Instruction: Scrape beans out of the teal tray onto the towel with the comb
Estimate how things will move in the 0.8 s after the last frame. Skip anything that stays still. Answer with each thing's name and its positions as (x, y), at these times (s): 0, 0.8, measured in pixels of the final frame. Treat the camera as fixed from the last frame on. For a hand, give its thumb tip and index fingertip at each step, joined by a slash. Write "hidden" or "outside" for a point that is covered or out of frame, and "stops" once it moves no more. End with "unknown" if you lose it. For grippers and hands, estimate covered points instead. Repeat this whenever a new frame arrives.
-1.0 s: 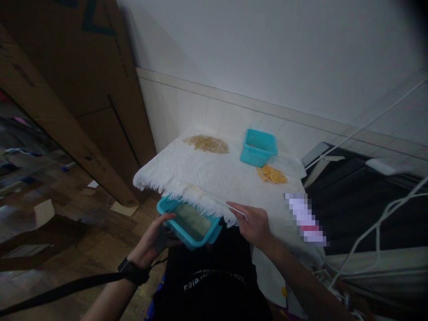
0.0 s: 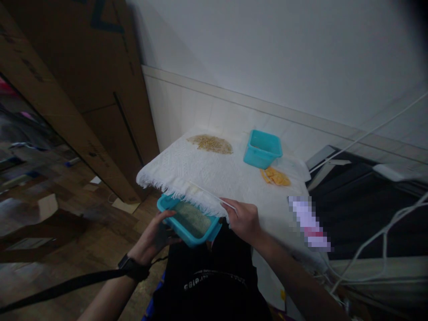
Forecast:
white slotted comb scraper: (211, 196) (197, 182)
right hand: (226, 204)/(217, 201) (209, 188)/(202, 185)

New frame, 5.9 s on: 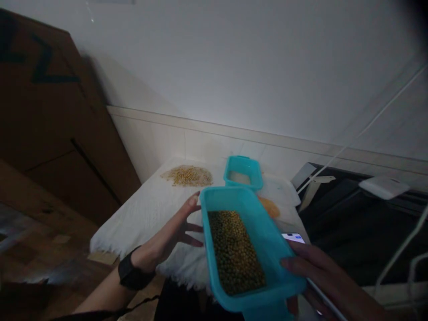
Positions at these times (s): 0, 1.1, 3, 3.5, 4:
teal tray of beans: (246, 247) hidden hidden (176, 251) (175, 252)
white slotted comb scraper: (320, 297) (174, 157) (172, 178) (177, 181) (179, 184)
pile of loose yellow beans: (189, 176) (189, 176) (187, 181) (188, 183) (187, 187)
right hand: (269, 261)/(261, 266) (178, 151)/(178, 147) (183, 168)/(175, 170) (187, 172)/(178, 176) (191, 175)/(181, 180)

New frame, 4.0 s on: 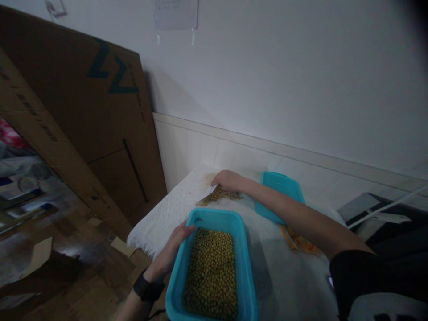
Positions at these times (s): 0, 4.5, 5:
teal tray of beans: (212, 267) (195, 294) (195, 293)
white slotted comb scraper: (208, 191) (204, 194) (206, 203)
pile of loose yellow beans: (218, 196) (209, 207) (207, 214)
left hand: (196, 224)/(208, 226) (187, 236)/(199, 238) unknown
right hand: (221, 183)/(210, 187) (213, 195)/(207, 194) (217, 205)/(211, 204)

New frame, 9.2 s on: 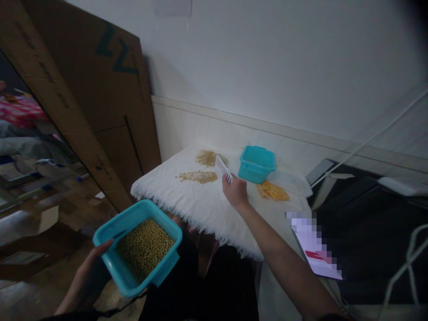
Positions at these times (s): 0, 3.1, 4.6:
teal tray of beans: (139, 247) (182, 245) (182, 243)
white slotted comb scraper: (223, 169) (204, 170) (216, 175)
left hand: (120, 239)/(124, 234) (165, 231)/(164, 227) (163, 232)/(164, 228)
right hand: (225, 176)/(223, 179) (210, 168)/(212, 168) (223, 172)/(225, 173)

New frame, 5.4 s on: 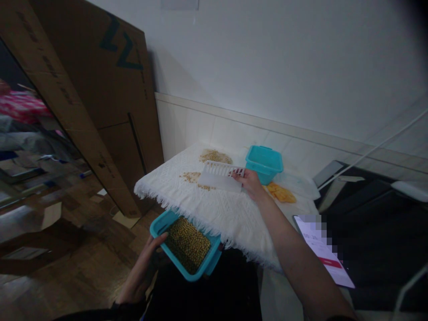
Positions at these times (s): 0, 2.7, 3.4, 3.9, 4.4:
white slotted comb scraper: (221, 176) (212, 196) (227, 181) (224, 184) (217, 189)
right hand: (229, 174)/(231, 173) (219, 198)/(217, 191) (234, 176)/(238, 174) (231, 179)/(235, 177) (224, 185)/(226, 180)

